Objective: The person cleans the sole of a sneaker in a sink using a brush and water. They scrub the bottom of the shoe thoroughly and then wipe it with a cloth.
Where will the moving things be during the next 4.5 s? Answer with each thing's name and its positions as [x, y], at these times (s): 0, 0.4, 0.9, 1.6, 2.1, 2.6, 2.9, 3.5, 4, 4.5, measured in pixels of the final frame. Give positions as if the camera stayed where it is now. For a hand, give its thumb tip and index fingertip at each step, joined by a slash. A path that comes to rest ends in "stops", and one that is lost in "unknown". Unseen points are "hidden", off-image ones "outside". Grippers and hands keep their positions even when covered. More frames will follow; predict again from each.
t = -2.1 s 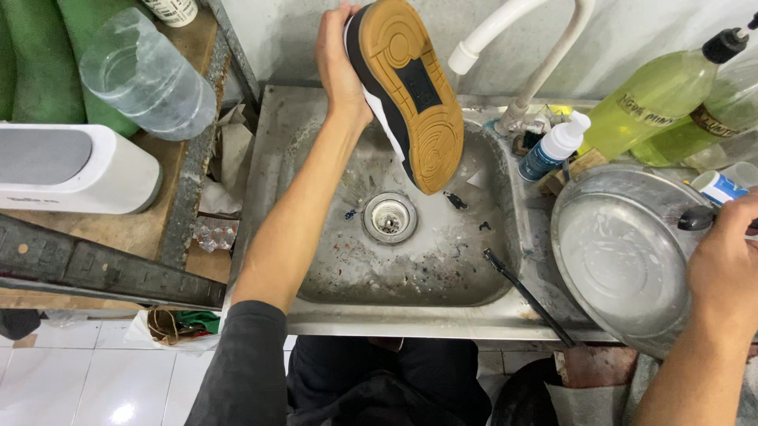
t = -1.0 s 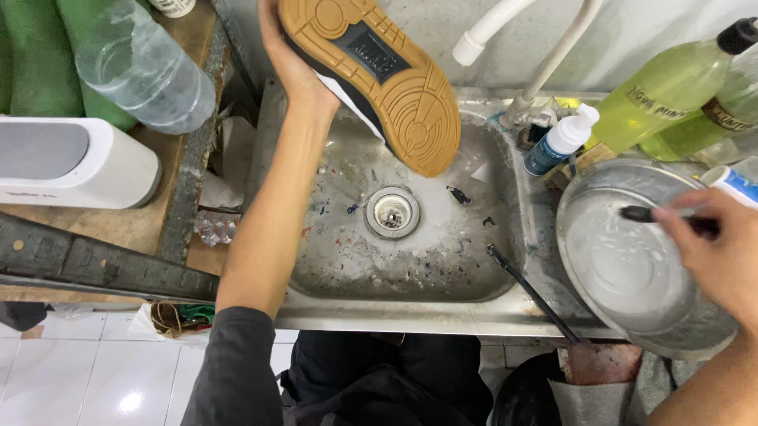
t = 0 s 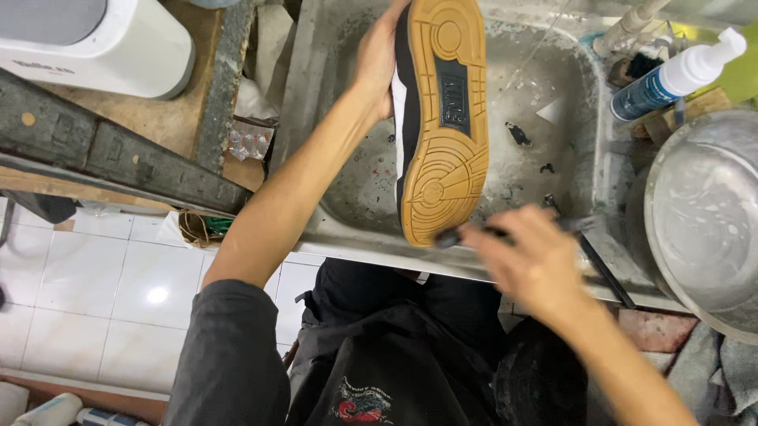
black and white sneaker with tan sole: [442, 114] [441, 110] [434, 112] [439, 116] [440, 113] [437, 116] [438, 119] [438, 117] [450, 78] outside
black long-handled scrub brush: [512, 232] [493, 233] [510, 219] [494, 225] [487, 232] [515, 230] [503, 233] [491, 225] [525, 232] [519, 241]
left hand: [415, 1]/[428, 28] [410, 3]/[425, 31] [406, 5]/[412, 39] [412, 4]/[423, 27] [407, 2]/[421, 25] [403, 8]/[409, 28] [400, 8]/[414, 25] [401, 8]/[408, 27] outside outside
right hand: [475, 245]/[463, 238] [462, 241]/[458, 237] [479, 224]/[472, 225] [450, 236]/[442, 236] [462, 233]/[444, 236] [477, 235]/[468, 233] [470, 234]/[462, 233] [451, 234]/[450, 236] [485, 243]/[485, 235] [489, 246]/[490, 234]

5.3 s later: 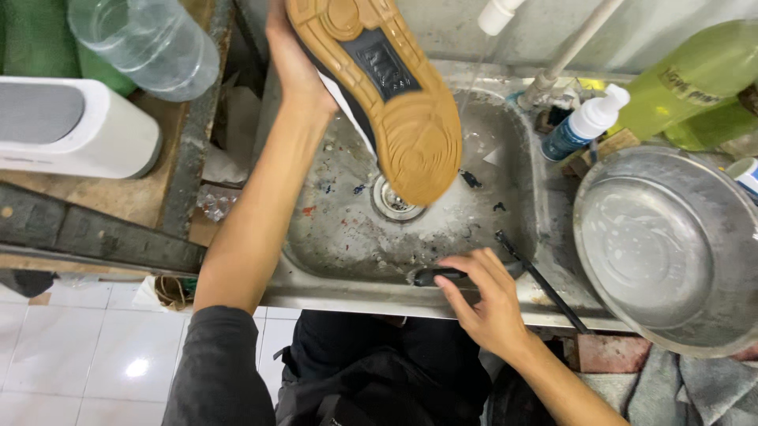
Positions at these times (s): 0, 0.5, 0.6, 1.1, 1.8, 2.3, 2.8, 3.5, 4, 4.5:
black and white sneaker with tan sole: [381, 80] [393, 179] [397, 180] [397, 178] [406, 178] [406, 179] [409, 180] [404, 179] [407, 178] [402, 182]
black long-handled scrub brush: [464, 273] [522, 257] [532, 250] [648, 244] [493, 208] [505, 184] [487, 189] [484, 199] [498, 188] [486, 217]
left hand: outside/[329, 0] [384, 66]/[394, 99] [392, 68]/[399, 94] [393, 72]/[401, 94] [395, 78]/[407, 93] [392, 81]/[405, 100] [394, 81]/[411, 102] [390, 80]/[401, 98] [385, 81]/[409, 94] [378, 83]/[382, 101]
right hand: [439, 284]/[441, 271] [482, 259]/[490, 252] [489, 247]/[500, 244] [644, 243]/[640, 234] [449, 215]/[451, 221] [449, 208]/[450, 220] [420, 226]/[420, 236] [435, 218]/[442, 242] [446, 208]/[450, 221] [452, 218]/[449, 215]

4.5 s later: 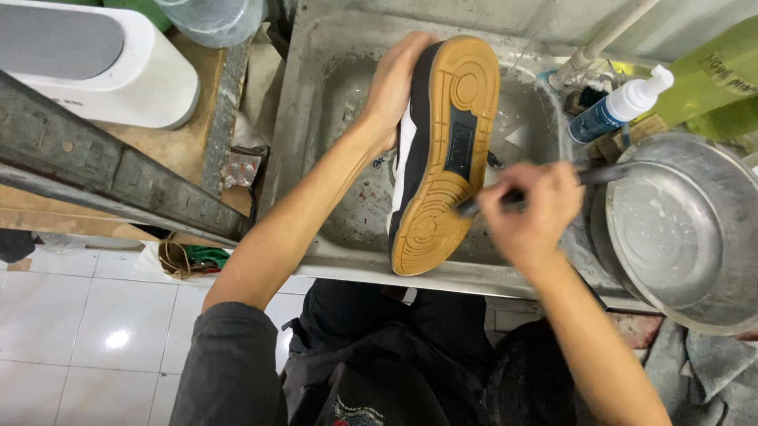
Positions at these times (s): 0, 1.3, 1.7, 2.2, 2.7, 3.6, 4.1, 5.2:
black and white sneaker with tan sole: [447, 151] [436, 146] [436, 146] [426, 147] [464, 57] outside outside [429, 120]
black long-handled scrub brush: [535, 191] [506, 208] [474, 226] [597, 185] [672, 227] [665, 231] [667, 232] [657, 228]
left hand: [433, 42]/[435, 62] [415, 40]/[407, 60] [413, 41]/[404, 61] [390, 36]/[402, 50] outside outside outside outside/[437, 12]
right hand: [496, 190]/[497, 186] [483, 205]/[483, 199] [458, 220]/[457, 213] [569, 176]/[572, 168] [642, 207]/[641, 214] [630, 212]/[631, 216] stops

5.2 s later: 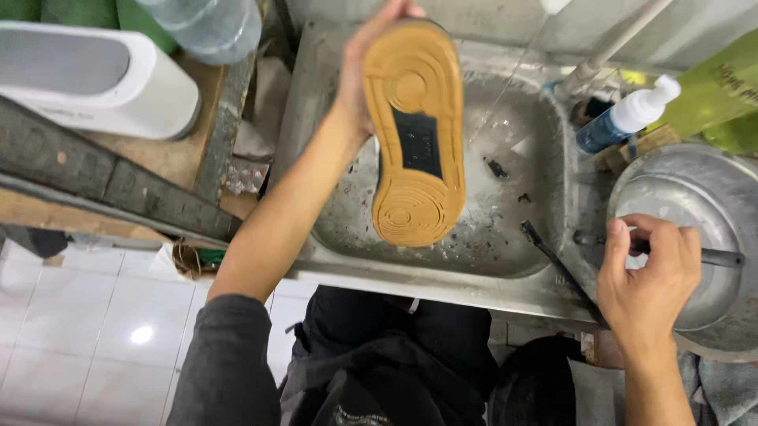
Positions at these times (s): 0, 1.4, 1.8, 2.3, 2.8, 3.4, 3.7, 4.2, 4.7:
black and white sneaker with tan sole: [415, 137] [432, 167] [448, 169] [432, 168] [438, 169] [445, 177] [460, 185] [456, 181] [441, 182]
black long-handled scrub brush: [655, 247] [649, 242] [648, 241] [642, 240] [642, 239] [644, 242] [630, 247] [685, 261] [632, 127]
left hand: [397, 9]/[419, 36] [429, 40]/[435, 69] [437, 41]/[448, 64] [432, 46]/[420, 86] [438, 51]/[440, 72] [463, 52]/[496, 80] [498, 55]/[524, 113] [475, 50]/[515, 102] [446, 55]/[488, 98]
right hand: [622, 229]/[626, 235] [609, 225]/[623, 233] [603, 225]/[618, 230] [600, 227]/[613, 227] [599, 226]/[612, 227] [596, 228]/[610, 232] [589, 229]/[593, 237] [685, 265]/[678, 247] [599, 141]/[603, 111]

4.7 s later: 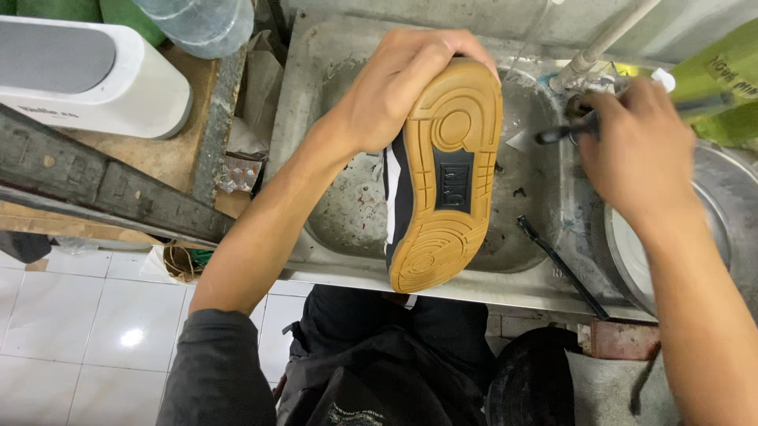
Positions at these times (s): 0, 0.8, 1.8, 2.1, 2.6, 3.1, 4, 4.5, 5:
black and white sneaker with tan sole: [444, 179] [426, 175] [456, 201] [483, 207] [480, 207] [472, 206] [445, 178] [411, 181] [337, 198]
black long-handled scrub brush: [628, 120] [651, 89] [607, 171] [638, 117] [636, 59] [629, 83] [538, 200] [504, 204] [451, 217]
left hand: [450, 46]/[491, 91] [430, 50]/[472, 90] [501, 57]/[545, 128] [546, 72]/[582, 125] [554, 80]/[527, 115] [552, 60]/[524, 128] [498, 39]/[484, 107] [407, 84]/[402, 112] [292, 209]/[302, 139]
right hand: [595, 134]/[599, 104] [625, 101]/[631, 74] [545, 174]/[574, 155] [598, 106]/[620, 136] [524, 98]/[528, 133] [511, 129]/[522, 127] [492, 186]/[504, 195] [487, 197]/[503, 193] [433, 211]/[445, 205]

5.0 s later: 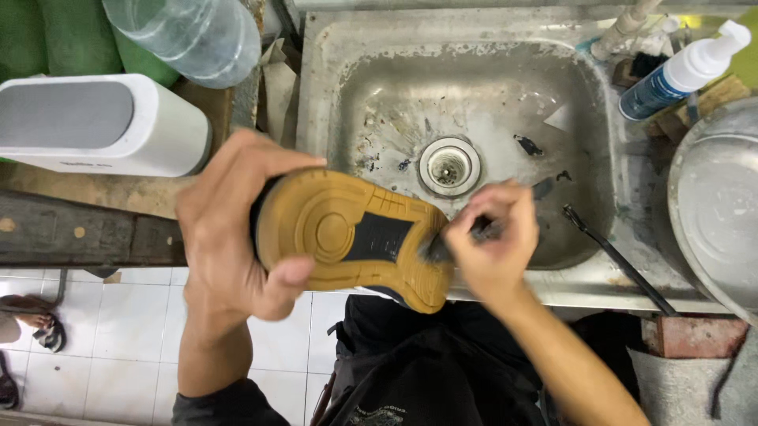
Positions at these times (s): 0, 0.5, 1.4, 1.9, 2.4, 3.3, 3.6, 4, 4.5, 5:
black and white sneaker with tan sole: [355, 239] [331, 286] [348, 265] [351, 259] [358, 261] [353, 263] [356, 268] [359, 267] [353, 274] [356, 276]
black long-handled scrub brush: [486, 222] [711, 186] [502, 216] [466, 236] [476, 217] [476, 230] [471, 241] [478, 220] [501, 211] [492, 197]
left hand: [307, 268]/[315, 173] [256, 355]/[289, 225] [277, 326]/[286, 217] [289, 300]/[296, 212] [303, 295]/[308, 210] [306, 293]/[307, 213] [312, 292]/[313, 214] [318, 296]/[315, 215] [298, 294]/[294, 220] [299, 308]/[299, 224]
right hand: [466, 217]/[478, 211] [645, 160]/[648, 164] [474, 206]/[480, 197] [448, 225]/[454, 209] [450, 208]/[456, 205] [456, 216]/[466, 207] [448, 232]/[452, 227] [452, 223]/[455, 218] [479, 209]/[487, 199] [460, 211]/[465, 206]

